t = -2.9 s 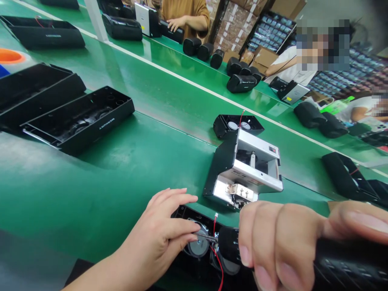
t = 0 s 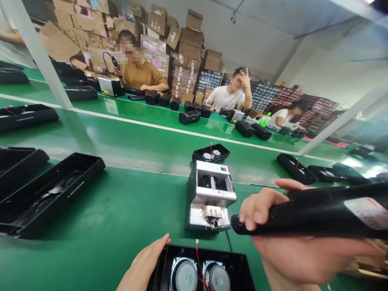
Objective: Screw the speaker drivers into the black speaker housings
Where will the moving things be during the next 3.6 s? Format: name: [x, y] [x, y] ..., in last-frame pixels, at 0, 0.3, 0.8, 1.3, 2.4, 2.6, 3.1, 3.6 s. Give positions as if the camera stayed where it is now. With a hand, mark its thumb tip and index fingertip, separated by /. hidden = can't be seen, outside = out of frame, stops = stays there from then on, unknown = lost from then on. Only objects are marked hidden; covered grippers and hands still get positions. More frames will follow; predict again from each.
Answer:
black electric screwdriver: [309, 213] [288, 199] [272, 193] [271, 198] outside outside hidden hidden
black speaker housing with drivers: [200, 273] [200, 279] [202, 283] [202, 280] [197, 287] [196, 287] [194, 286] [199, 286]
left hand: [163, 284]/[166, 233] [163, 288]/[167, 234] [168, 281]/[170, 234] outside/[168, 238] outside/[173, 239] outside/[175, 239] outside/[176, 239] outside/[176, 237]
right hand: outside/[281, 181] [329, 223]/[253, 188] [300, 217]/[241, 188] [290, 231]/[233, 190] outside [187, 284]/outside unknown

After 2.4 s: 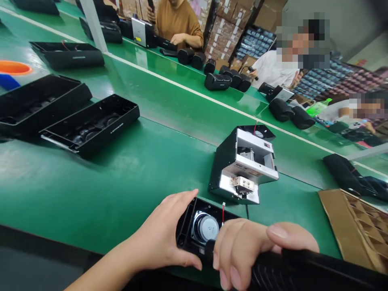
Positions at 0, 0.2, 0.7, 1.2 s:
black electric screwdriver: [291, 273] [271, 259] hidden hidden
right hand: [271, 243]/[249, 285] [252, 228]/[221, 229] unknown

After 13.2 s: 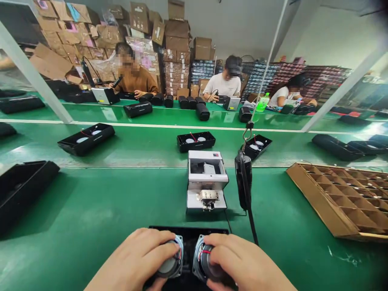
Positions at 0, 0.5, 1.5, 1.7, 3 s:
round speaker driver: [169, 256] [173, 251] [174, 252] [173, 251] [174, 245]
left hand: [153, 266]/[179, 253] [158, 259]/[183, 253] [164, 256]/[180, 249] [165, 258]/[178, 248] [174, 240]/[181, 247]
right hand: [211, 278]/[208, 267] [210, 269]/[204, 260] [209, 281]/[204, 264] [208, 278]/[206, 262] [210, 276]/[203, 263]

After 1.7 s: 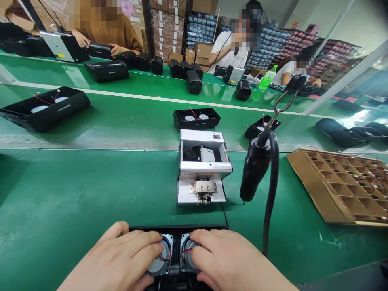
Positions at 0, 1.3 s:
left hand: [147, 262]/[164, 250] [157, 250]/[166, 256]

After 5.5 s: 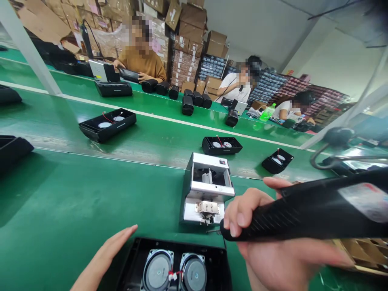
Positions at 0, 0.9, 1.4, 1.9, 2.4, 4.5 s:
black electric screwdriver: [309, 213] hidden hidden [337, 260] [286, 247] [291, 240]
black speaker housing: [175, 268] [175, 268] [175, 268] [175, 268] [195, 252] [178, 273]

